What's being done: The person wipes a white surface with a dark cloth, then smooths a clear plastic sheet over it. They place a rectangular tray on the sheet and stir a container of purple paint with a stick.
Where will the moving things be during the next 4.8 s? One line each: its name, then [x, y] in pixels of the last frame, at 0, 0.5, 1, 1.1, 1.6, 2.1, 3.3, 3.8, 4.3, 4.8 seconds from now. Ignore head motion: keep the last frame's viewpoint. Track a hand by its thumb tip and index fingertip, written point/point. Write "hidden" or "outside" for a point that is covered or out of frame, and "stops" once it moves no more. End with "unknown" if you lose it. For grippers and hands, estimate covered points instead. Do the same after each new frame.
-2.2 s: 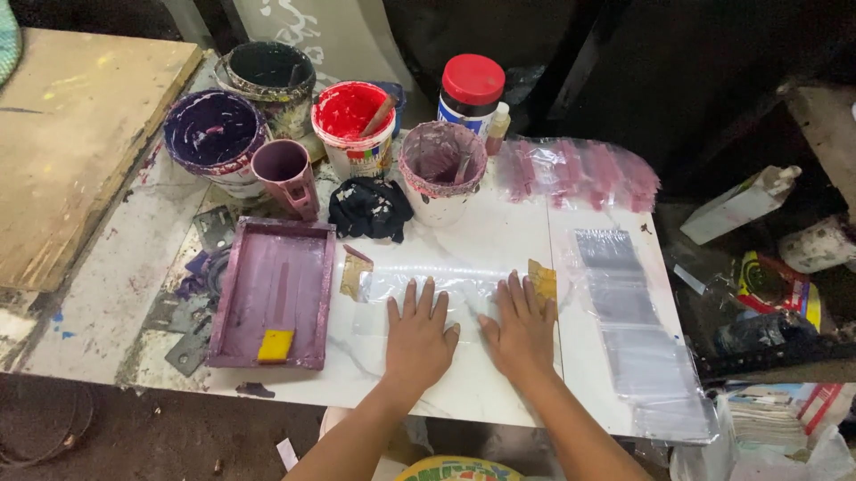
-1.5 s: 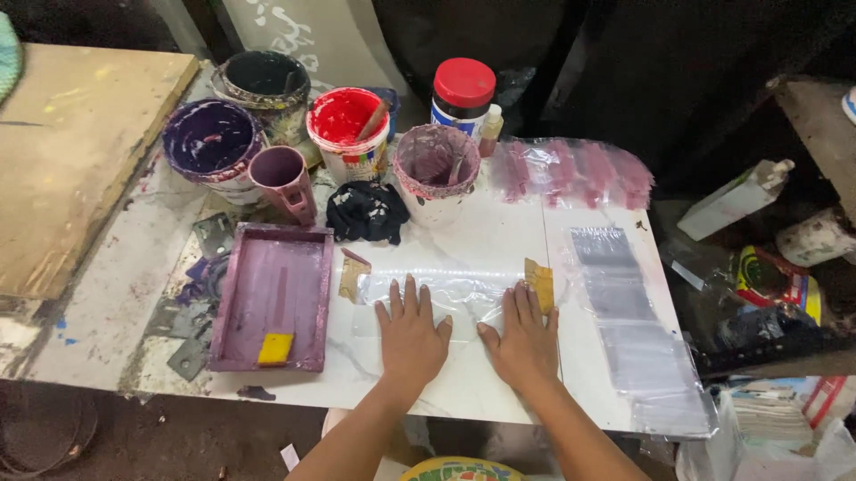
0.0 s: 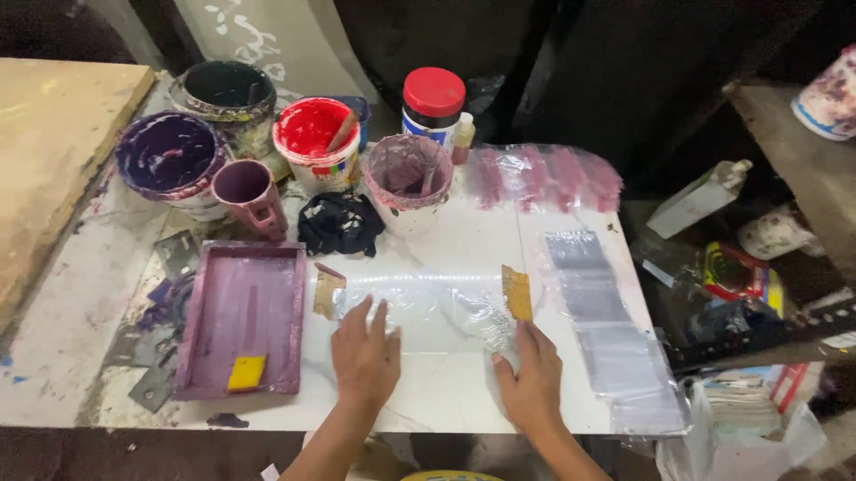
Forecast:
left hand: [392, 329]/[383, 304] [338, 337]/[326, 315] [355, 326]/[335, 310] [349, 328]/[329, 315] [344, 336]/[329, 314] [348, 333]/[329, 315] [456, 344]/[434, 301] [464, 338]/[440, 298] stops
right hand: [500, 358]/[520, 324] [503, 359]/[517, 332] [501, 360]/[517, 334] [499, 359]/[517, 333] [499, 360]/[515, 333] [499, 360]/[513, 334] [489, 363]/[499, 336] [490, 363]/[501, 335] [492, 364]/[501, 341] [469, 371]/[480, 332]

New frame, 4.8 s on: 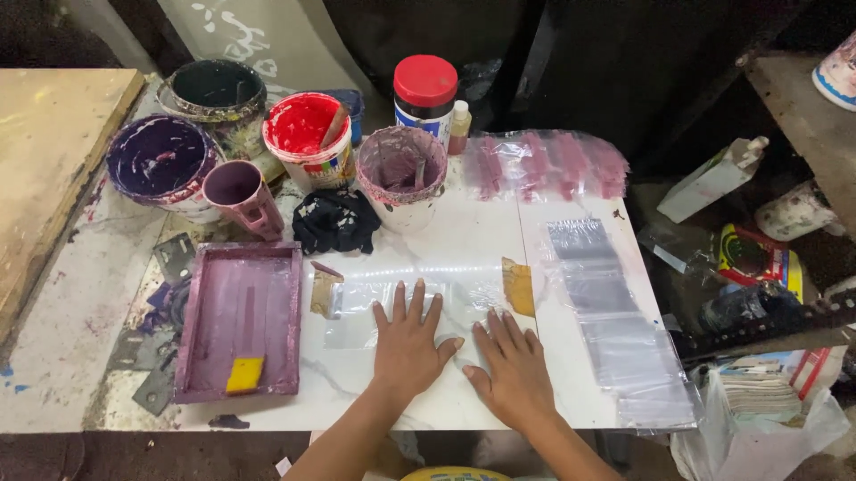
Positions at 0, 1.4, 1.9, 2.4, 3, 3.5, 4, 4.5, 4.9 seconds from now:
left hand: [461, 336]/[437, 295] [419, 336]/[376, 301] [414, 333]/[360, 303] [407, 331]/[355, 304] [440, 353]/[407, 307] [423, 344]/[406, 307] [422, 342]/[396, 305] [458, 318]/[440, 284] [451, 324]/[419, 281]
right hand: [467, 367]/[478, 327] [474, 360]/[496, 323] [476, 357]/[502, 322] [477, 358]/[500, 322] [477, 358]/[501, 321] [462, 346]/[479, 304] [459, 339]/[484, 297] stops

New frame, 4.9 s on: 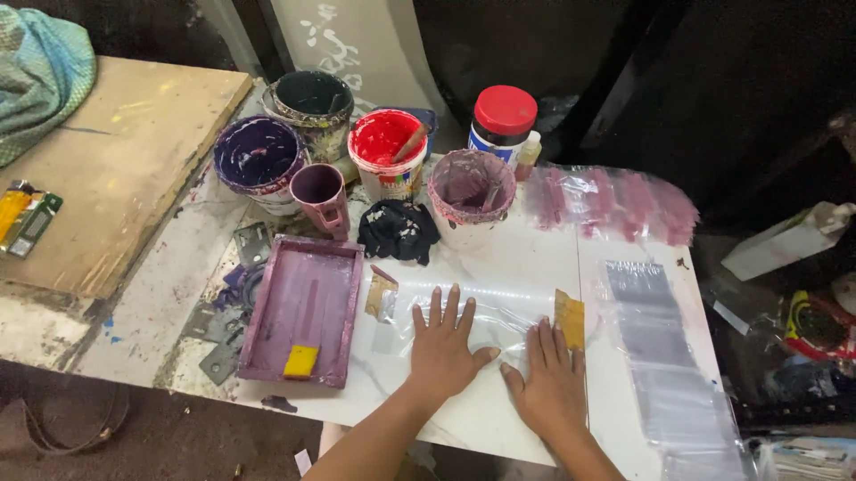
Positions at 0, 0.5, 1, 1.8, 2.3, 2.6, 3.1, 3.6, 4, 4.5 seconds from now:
purple rectangular screen tray: [304, 310] [304, 310] [304, 310] [304, 310] [305, 314] [307, 313] [309, 327] [455, 359] [534, 341] [542, 356]
yellow squeegee: [301, 361] [301, 361] [301, 361] [301, 361] [301, 363] [303, 364] [315, 379] [458, 421] [538, 399] [547, 417]
left hand: [499, 346]/[470, 299] [488, 341]/[464, 297] [493, 351]/[482, 313] [238, 327]/[232, 315] [245, 328]/[248, 325] [253, 329]/[255, 323] [249, 354]/[256, 341] [401, 385]/[402, 370] [479, 363]/[481, 349] [488, 383]/[491, 366]
right hand: [506, 363]/[534, 327] [528, 360]/[557, 325] [566, 359]/[586, 327] [434, 389]/[428, 361] [348, 367]/[355, 337] [342, 364]/[345, 349] [357, 370]/[353, 355] [510, 417]/[502, 394] [592, 399]/[584, 381] [600, 410]/[592, 400]

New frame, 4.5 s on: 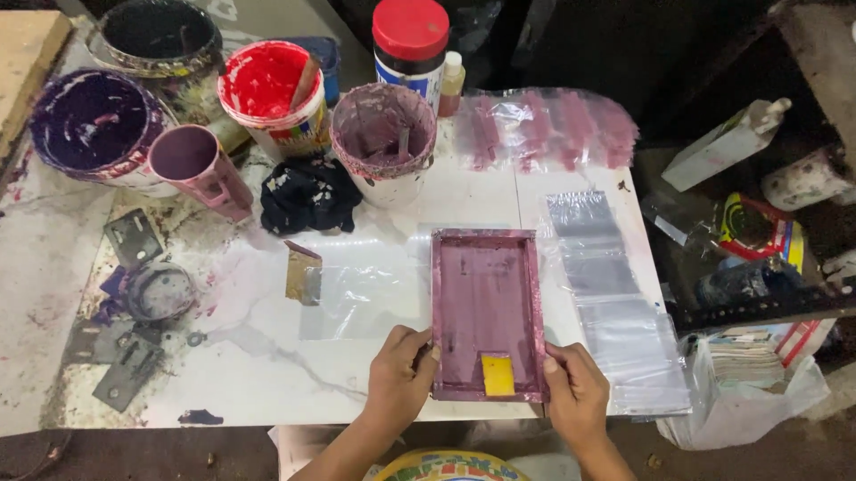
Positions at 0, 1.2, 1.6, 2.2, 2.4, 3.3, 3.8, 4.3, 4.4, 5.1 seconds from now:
purple rectangular screen tray: [487, 314] [505, 310] [491, 316] [491, 314] [486, 310] [479, 299] stops
yellow squeegee: [498, 375] [515, 372] [503, 379] [501, 375] [498, 372] [490, 359] stops
left hand: [433, 351]/[436, 332] [450, 348]/[449, 327] [439, 356]/[439, 336] [437, 352]/[441, 331] [434, 350]/[437, 328] [428, 338]/[436, 324] stops
right hand: [549, 360]/[542, 349] [574, 352]/[561, 353] [556, 357]/[549, 352] [553, 356]/[547, 348] [546, 355]/[541, 345] [536, 346]/[534, 329] stops

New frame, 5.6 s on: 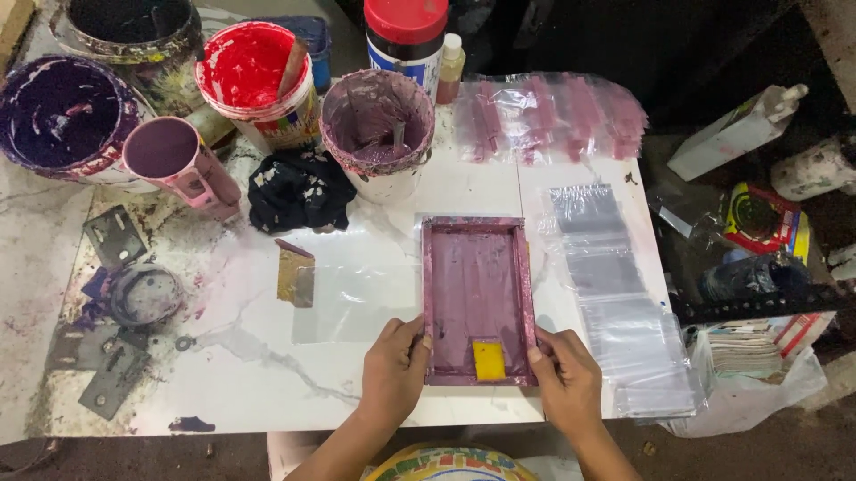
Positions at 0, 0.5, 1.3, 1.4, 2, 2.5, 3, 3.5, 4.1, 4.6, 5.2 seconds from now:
left hand: [424, 339]/[427, 319] [424, 339]/[429, 321] [425, 339]/[427, 318] [425, 340]/[426, 318] [424, 339]/[424, 308] [425, 335]/[426, 310] [427, 340]/[420, 303] [419, 347]/[408, 309] [402, 350]/[391, 314] [403, 352]/[402, 324] [404, 350]/[407, 326]
right hand: [533, 351]/[534, 327] [533, 351]/[533, 328] [538, 348]/[532, 327] [538, 348]/[532, 327] [536, 346]/[532, 328] [535, 347]/[531, 320] [536, 345]/[530, 315] [548, 353]/[558, 317] [554, 364]/[561, 327] [555, 360]/[566, 328] [549, 359]/[554, 330]

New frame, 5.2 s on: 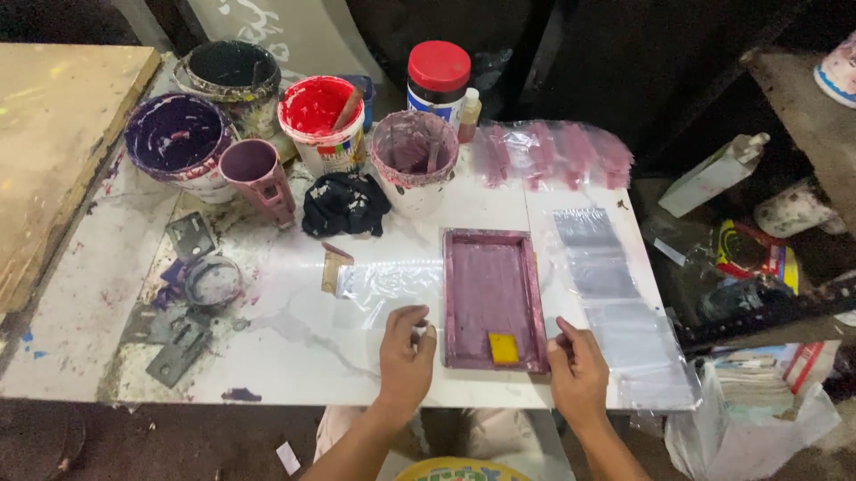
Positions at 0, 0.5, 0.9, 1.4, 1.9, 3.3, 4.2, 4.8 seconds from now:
white tub of mauve paint: [415, 162] [415, 162] [415, 162] [415, 162] [438, 175] [410, 346] [421, 336] [426, 344]
paint-covered stirring stick: [433, 156] [433, 156] [433, 156] [433, 156] [456, 208] [443, 398] [458, 379] [456, 394]
left hand: [429, 334]/[431, 315] [433, 336]/[433, 314] [399, 290]/[385, 264] [350, 161]/[365, 162] [359, 184]/[381, 169] [320, 343]/[382, 311] [337, 326]/[382, 301] [339, 329]/[391, 313]
right hand: [554, 349]/[558, 325] [554, 345]/[556, 323] [543, 327]/[548, 299] [502, 154]/[474, 160] [518, 170]/[470, 158] [502, 358]/[455, 308] [484, 430]/[486, 407] [490, 423]/[480, 405]

